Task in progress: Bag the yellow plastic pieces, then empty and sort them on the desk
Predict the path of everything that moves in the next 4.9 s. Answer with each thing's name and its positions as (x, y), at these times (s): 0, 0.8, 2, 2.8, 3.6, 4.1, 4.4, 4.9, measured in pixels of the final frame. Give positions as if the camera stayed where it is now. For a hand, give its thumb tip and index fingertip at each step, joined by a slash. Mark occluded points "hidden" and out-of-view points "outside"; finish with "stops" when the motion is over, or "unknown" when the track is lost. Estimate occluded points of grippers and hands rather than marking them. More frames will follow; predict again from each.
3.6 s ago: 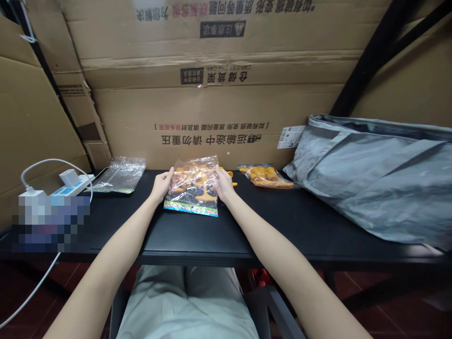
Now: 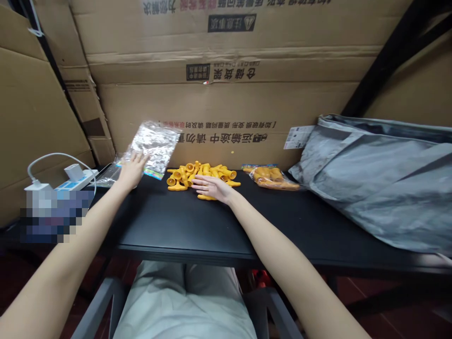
clear plastic bag with colorful header: (153, 148) hidden (120, 173) stops
clear plastic bag with colorful header: (271, 177) (271, 177) (271, 177) (271, 177) (273, 178) (259, 167) (233, 151) (208, 171)
right hand: (202, 177)/(195, 176) (195, 183)/(197, 189) (203, 184)/(201, 178) (246, 174)/(242, 170) (260, 174)/(249, 173) (251, 159)/(239, 162) (246, 151)/(235, 154) (226, 161)/(220, 169)

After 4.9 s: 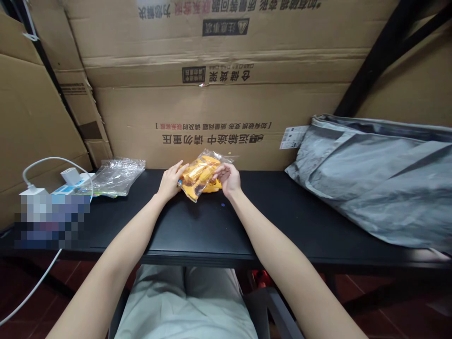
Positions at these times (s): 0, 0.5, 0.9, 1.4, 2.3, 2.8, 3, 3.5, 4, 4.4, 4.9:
clear plastic bag with colorful header: (205, 172) (195, 172) (194, 174) (193, 173) (191, 168) (192, 165) (193, 164) (195, 164) (190, 160) (193, 154) (191, 161)
left hand: (182, 182)/(188, 165) (176, 181)/(180, 168) (175, 182)/(180, 171) (178, 183)/(181, 172) (180, 178)/(185, 170) (183, 169)/(185, 171) (184, 166)/(187, 167) (184, 165)/(183, 169) (179, 159)/(177, 161) (165, 154)/(169, 157) (178, 161)/(172, 159)
right hand: (223, 162)/(218, 170) (199, 194)/(192, 169) (198, 179)/(192, 172) (195, 184)/(190, 183) (209, 173)/(205, 172) (207, 167)/(206, 166) (209, 165)/(207, 167) (212, 163)/(210, 161) (208, 166)/(203, 164) (220, 166)/(208, 156) (217, 160)/(208, 160)

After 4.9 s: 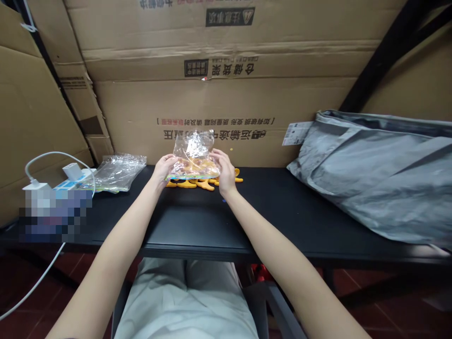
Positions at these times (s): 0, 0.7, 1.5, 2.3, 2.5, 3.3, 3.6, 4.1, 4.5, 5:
clear plastic bag with colorful header: (194, 156) (197, 169) (197, 170) (193, 172) (194, 174) (193, 184) (210, 166) (214, 154) (212, 150) (216, 163)
left hand: (180, 157)/(174, 155) (181, 157)/(178, 168) (180, 158)/(172, 173) (176, 155)/(173, 166) (174, 157)/(171, 165) (173, 156)/(176, 164) (176, 155)/(180, 164) (201, 183)/(197, 187) (191, 165)/(185, 172) (183, 174)/(185, 153)
right hand: (220, 156)/(211, 156) (209, 161)/(214, 168) (214, 157)/(213, 167) (209, 162)/(209, 166) (210, 163)/(213, 168) (206, 165)/(208, 169) (229, 159)/(230, 161) (233, 160)/(231, 160) (229, 154)/(228, 161) (236, 158)/(235, 164)

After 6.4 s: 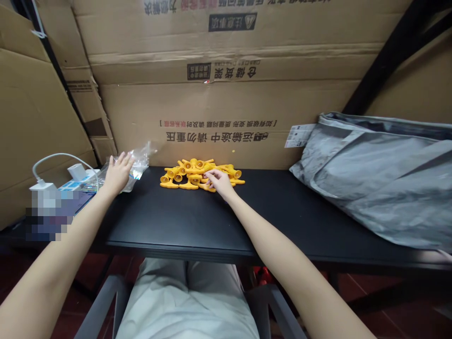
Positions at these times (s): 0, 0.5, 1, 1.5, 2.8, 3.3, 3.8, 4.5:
clear plastic bag with colorful header: (134, 164) (126, 171) (117, 164) (119, 174) stops
left hand: (125, 169)/(136, 158) (117, 179)/(126, 171) (115, 178)/(115, 172) (122, 189)/(120, 186) (161, 169)/(166, 164) (195, 178)/(199, 173) (200, 175)/(197, 174) (188, 166)/(181, 166)
right hand: (203, 173)/(205, 176) (202, 175)/(204, 178) (202, 176)/(204, 179) (200, 180)/(201, 181) (199, 181)/(197, 181) (201, 182)/(197, 183) (202, 180)/(198, 181) (204, 174)/(207, 167)

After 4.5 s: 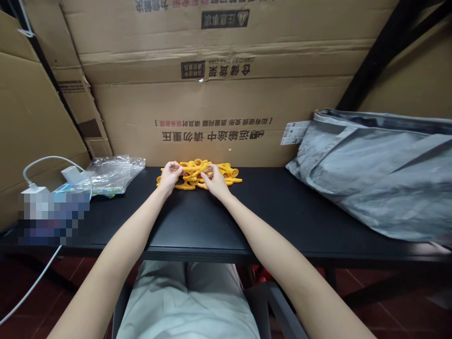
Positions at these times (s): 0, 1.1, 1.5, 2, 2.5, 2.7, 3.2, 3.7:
yellow T-shaped plastic piece: (191, 169) (197, 164) (192, 160) (188, 163) (181, 166) (183, 167) (181, 165) (179, 166)
left hand: (185, 166)/(178, 166) (190, 162)/(182, 161) (187, 160)/(182, 160) (189, 172)/(196, 160) (184, 172)/(189, 165) stops
right hand: (202, 174)/(204, 166) (197, 168)/(194, 160) (197, 170)/(196, 167) (198, 172)/(196, 168) (198, 177)/(197, 176) (198, 179)/(198, 178) (200, 175)/(197, 169) (201, 175)/(198, 168)

